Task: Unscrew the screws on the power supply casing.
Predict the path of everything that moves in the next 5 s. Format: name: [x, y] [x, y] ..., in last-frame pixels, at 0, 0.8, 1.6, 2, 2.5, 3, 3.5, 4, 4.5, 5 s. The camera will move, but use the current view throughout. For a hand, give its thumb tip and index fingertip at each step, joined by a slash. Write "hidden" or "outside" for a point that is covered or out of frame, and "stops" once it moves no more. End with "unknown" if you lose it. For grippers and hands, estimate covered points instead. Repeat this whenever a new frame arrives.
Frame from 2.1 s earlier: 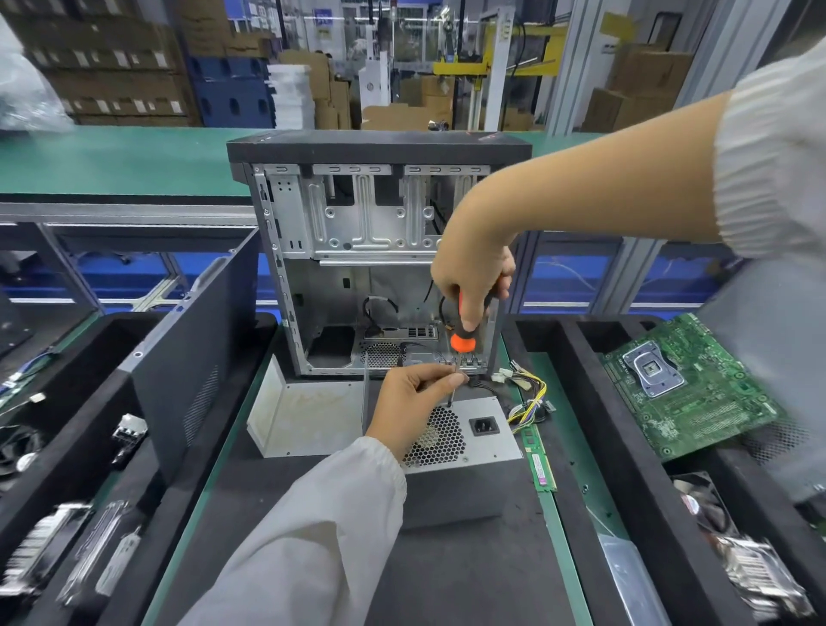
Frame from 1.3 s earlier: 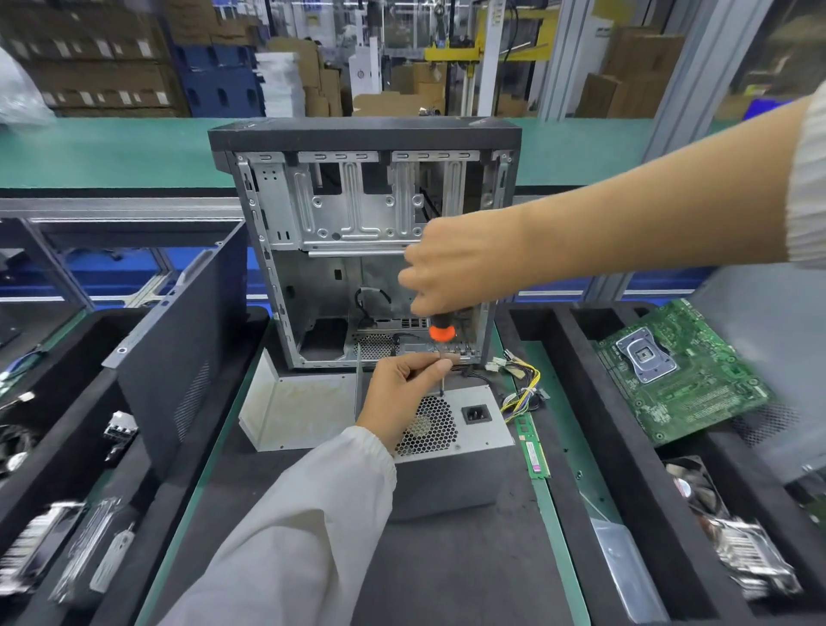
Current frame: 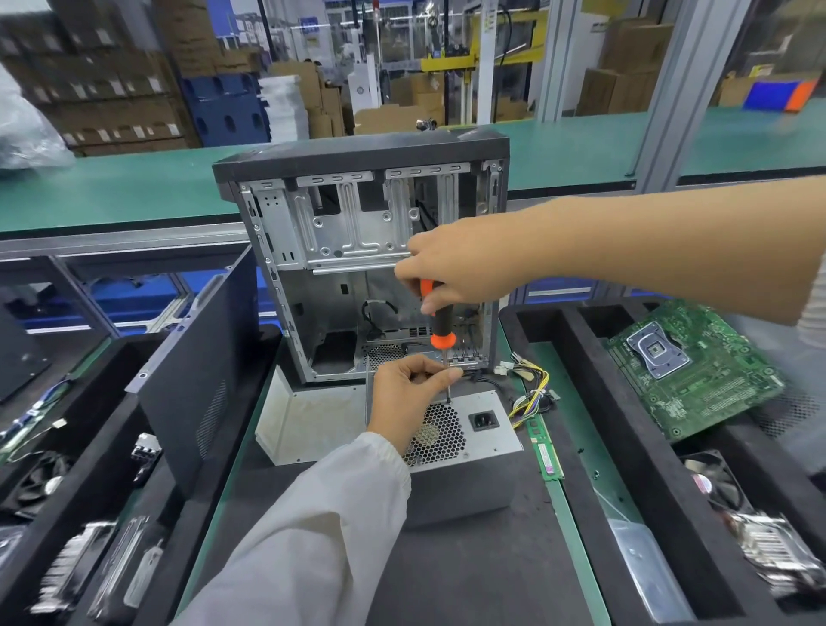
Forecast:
orange and black screwdriver: [443, 337] [448, 334] [456, 333] [453, 330] [449, 329] [449, 334] [457, 329] [460, 330] [462, 329] [428, 304]
left hand: [461, 370]/[452, 376] [467, 359]/[443, 367] [468, 354]/[459, 357] [464, 360]/[444, 360] [456, 399]/[450, 395] [460, 392]/[443, 393] [453, 389]/[433, 403] [464, 389]/[429, 405] [454, 393]/[437, 402] [441, 368]/[416, 393]
right hand: [415, 305]/[418, 285] [456, 295]/[425, 306] [421, 299]/[459, 284] [407, 289]/[464, 276] [401, 308]/[446, 279] [444, 306]/[418, 277] [429, 287]/[439, 260] [423, 282]/[468, 273] [423, 279]/[451, 257] [401, 249]/[407, 225]

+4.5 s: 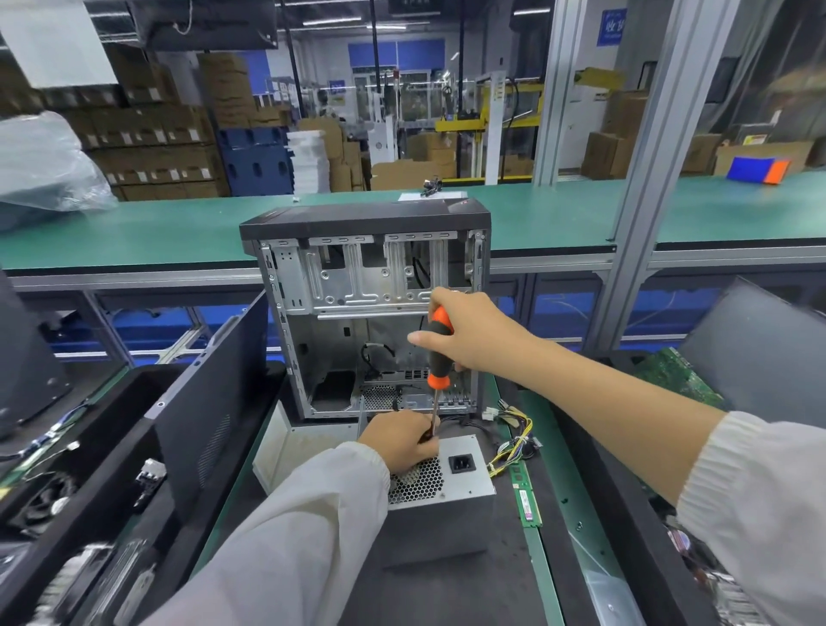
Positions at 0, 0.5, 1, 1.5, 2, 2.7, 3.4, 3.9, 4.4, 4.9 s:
orange and black screwdriver: [439, 377] [407, 355] [372, 380] [364, 441] [376, 456] [399, 450] [377, 444] [384, 444] [351, 464] [356, 457]
left hand: [436, 435]/[420, 442] [424, 410]/[400, 432] [337, 480]/[330, 484] [371, 486]/[364, 510] [380, 500]/[376, 513] [379, 498]/[352, 510] [379, 500]/[351, 515] [378, 499]/[345, 520] [378, 498]/[346, 517] [378, 497]/[352, 516]
right hand: [406, 332]/[432, 314] [387, 308]/[393, 289] [384, 327]/[400, 329] [379, 392]/[398, 392] [388, 402]/[402, 400] [417, 397]/[435, 396] [371, 389]/[398, 387] [389, 439]/[414, 417] [334, 473]/[394, 422] [367, 412]/[354, 424]

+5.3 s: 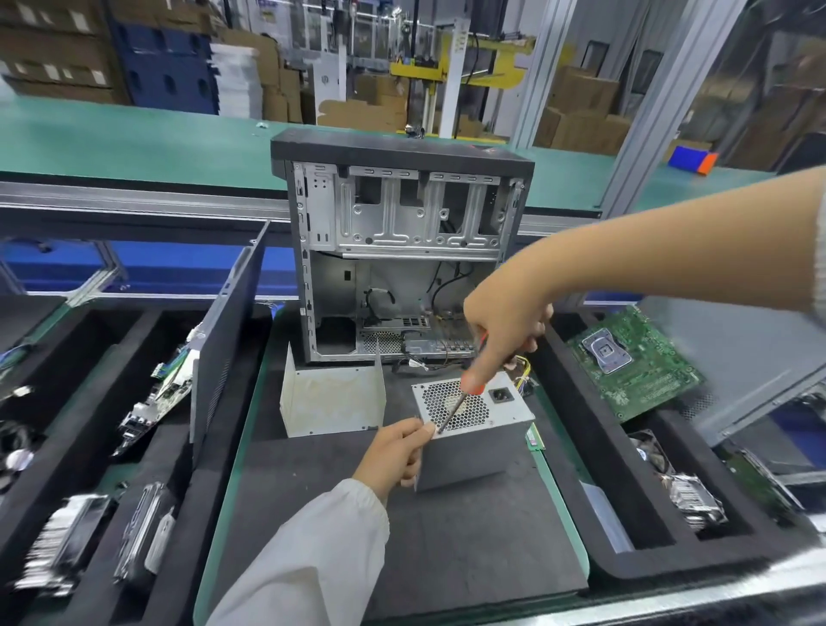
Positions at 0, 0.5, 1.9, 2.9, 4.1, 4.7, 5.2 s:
orange and black screwdriver: [472, 387] [458, 396] [458, 378] [473, 376] [462, 374] [456, 372] [451, 370]
left hand: [430, 428]/[413, 444] [431, 428]/[417, 442] [432, 427]/[407, 441] [432, 430]/[404, 445] [439, 417]/[418, 426] stops
right hand: [466, 386]/[519, 356] [480, 342]/[467, 354] [463, 346]/[465, 339] [487, 359]/[512, 340] [480, 340]/[478, 336] unknown

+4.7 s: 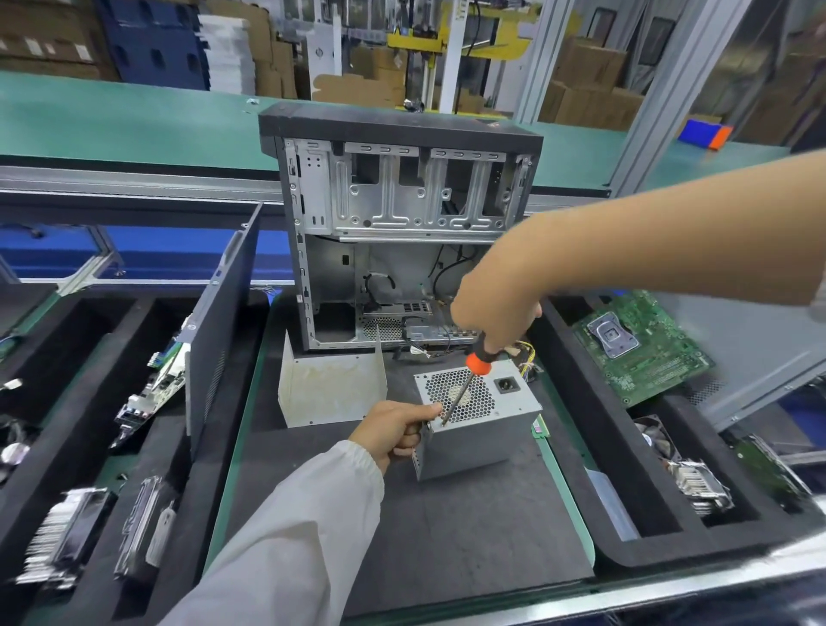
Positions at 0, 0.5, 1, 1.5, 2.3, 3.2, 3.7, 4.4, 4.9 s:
orange and black screwdriver: [462, 364] [456, 363] [452, 388] [457, 393] [468, 364] [461, 387] [457, 382] [471, 366] [468, 378]

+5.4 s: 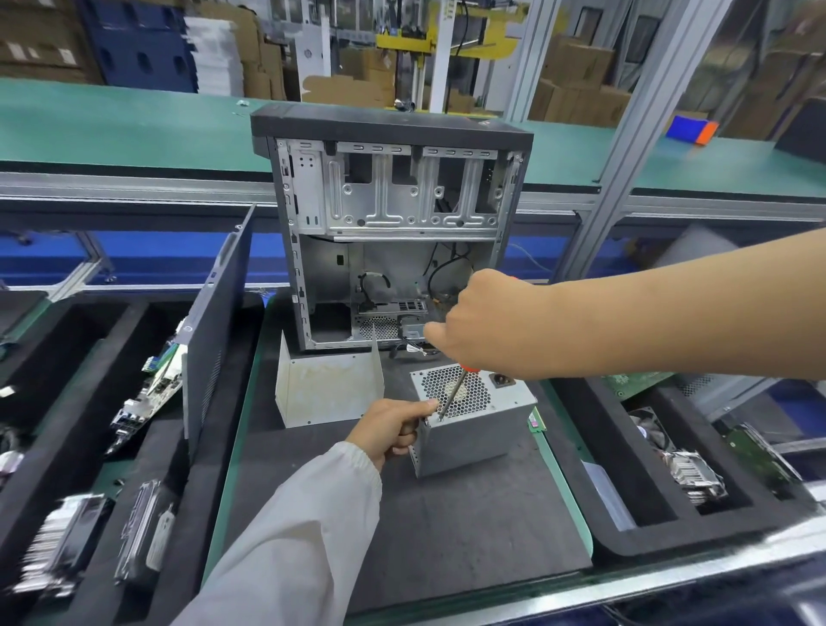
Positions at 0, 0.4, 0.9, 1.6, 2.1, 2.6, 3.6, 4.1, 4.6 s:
orange and black screwdriver: [467, 370] [491, 346] [436, 395] [433, 398] [497, 370] [500, 357] [490, 352] [479, 358] [467, 365]
right hand: [479, 326]/[460, 327] [517, 311]/[488, 302] [418, 414]/[446, 410] [425, 407]/[431, 401] [497, 382]/[508, 362] [499, 359]/[490, 345] [499, 357]/[520, 344] unknown

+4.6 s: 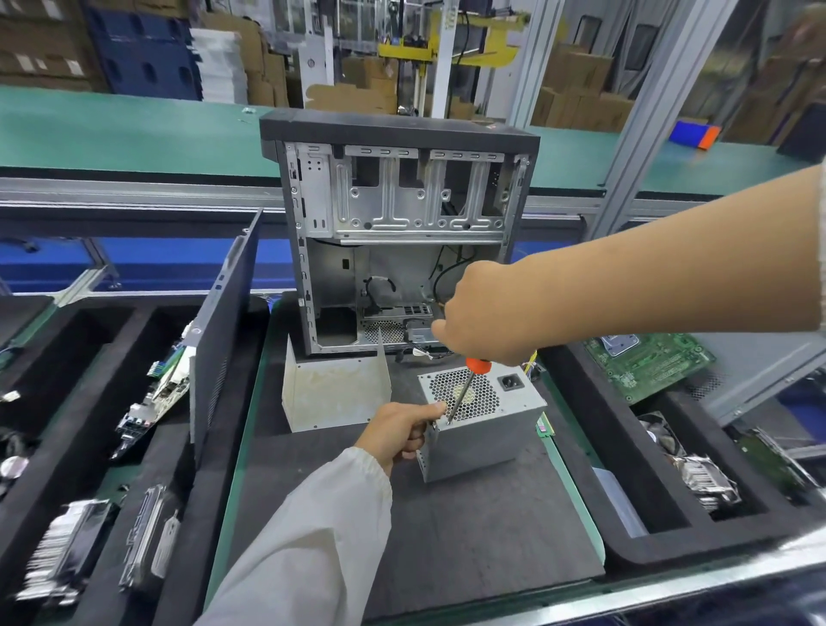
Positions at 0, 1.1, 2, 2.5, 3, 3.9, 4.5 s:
orange and black screwdriver: [478, 367] [486, 367] [361, 376] [316, 311] [215, 354] [227, 385] [241, 379]
left hand: [444, 409]/[426, 421] [445, 409]/[421, 425] [303, 414]/[270, 439] [76, 413]/[66, 434] [6, 416]/outside [162, 428]/[169, 436] [177, 384]/[159, 397]
right hand: [488, 329]/[471, 321] [507, 333]/[495, 329] [367, 369]/[366, 342] [297, 325]/[329, 345] [198, 367]/[228, 393] [211, 390]/[227, 422] [253, 396]/[245, 379]

